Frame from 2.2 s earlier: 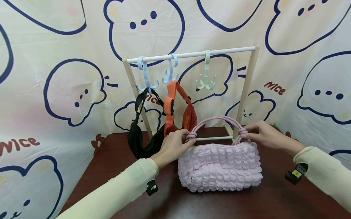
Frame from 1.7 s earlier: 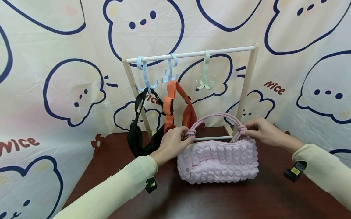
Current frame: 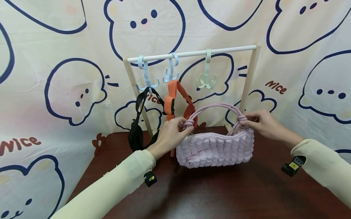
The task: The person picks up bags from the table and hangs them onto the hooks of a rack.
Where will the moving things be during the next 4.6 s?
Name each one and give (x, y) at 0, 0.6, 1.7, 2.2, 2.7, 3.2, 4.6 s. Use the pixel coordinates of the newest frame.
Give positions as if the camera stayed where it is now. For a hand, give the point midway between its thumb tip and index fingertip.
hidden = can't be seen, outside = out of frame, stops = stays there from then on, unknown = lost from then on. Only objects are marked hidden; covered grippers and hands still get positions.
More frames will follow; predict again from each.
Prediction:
pink quilted handbag: (215, 147) (215, 146) (214, 140) (214, 138) (215, 137) (213, 133) (212, 129)
left hand: (187, 127) (187, 124) (187, 116) (188, 113) (188, 109) (187, 105) (189, 99)
right hand: (236, 122) (236, 118) (235, 113) (236, 111) (236, 108) (235, 104) (231, 100)

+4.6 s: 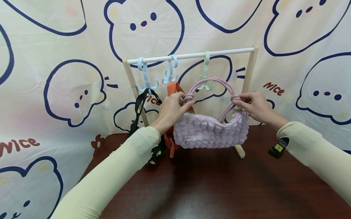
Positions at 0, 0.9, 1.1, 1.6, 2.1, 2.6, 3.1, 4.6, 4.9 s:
pink quilted handbag: (211, 130) (210, 131) (210, 131) (209, 133) (209, 135) (209, 136) (209, 137) stops
left hand: (188, 100) (188, 102) (188, 103) (188, 105) (189, 107) (189, 109) (189, 111) (190, 115) (191, 115)
right hand: (230, 101) (227, 103) (227, 104) (226, 107) (226, 109) (225, 111) (224, 112) (220, 115) (220, 115)

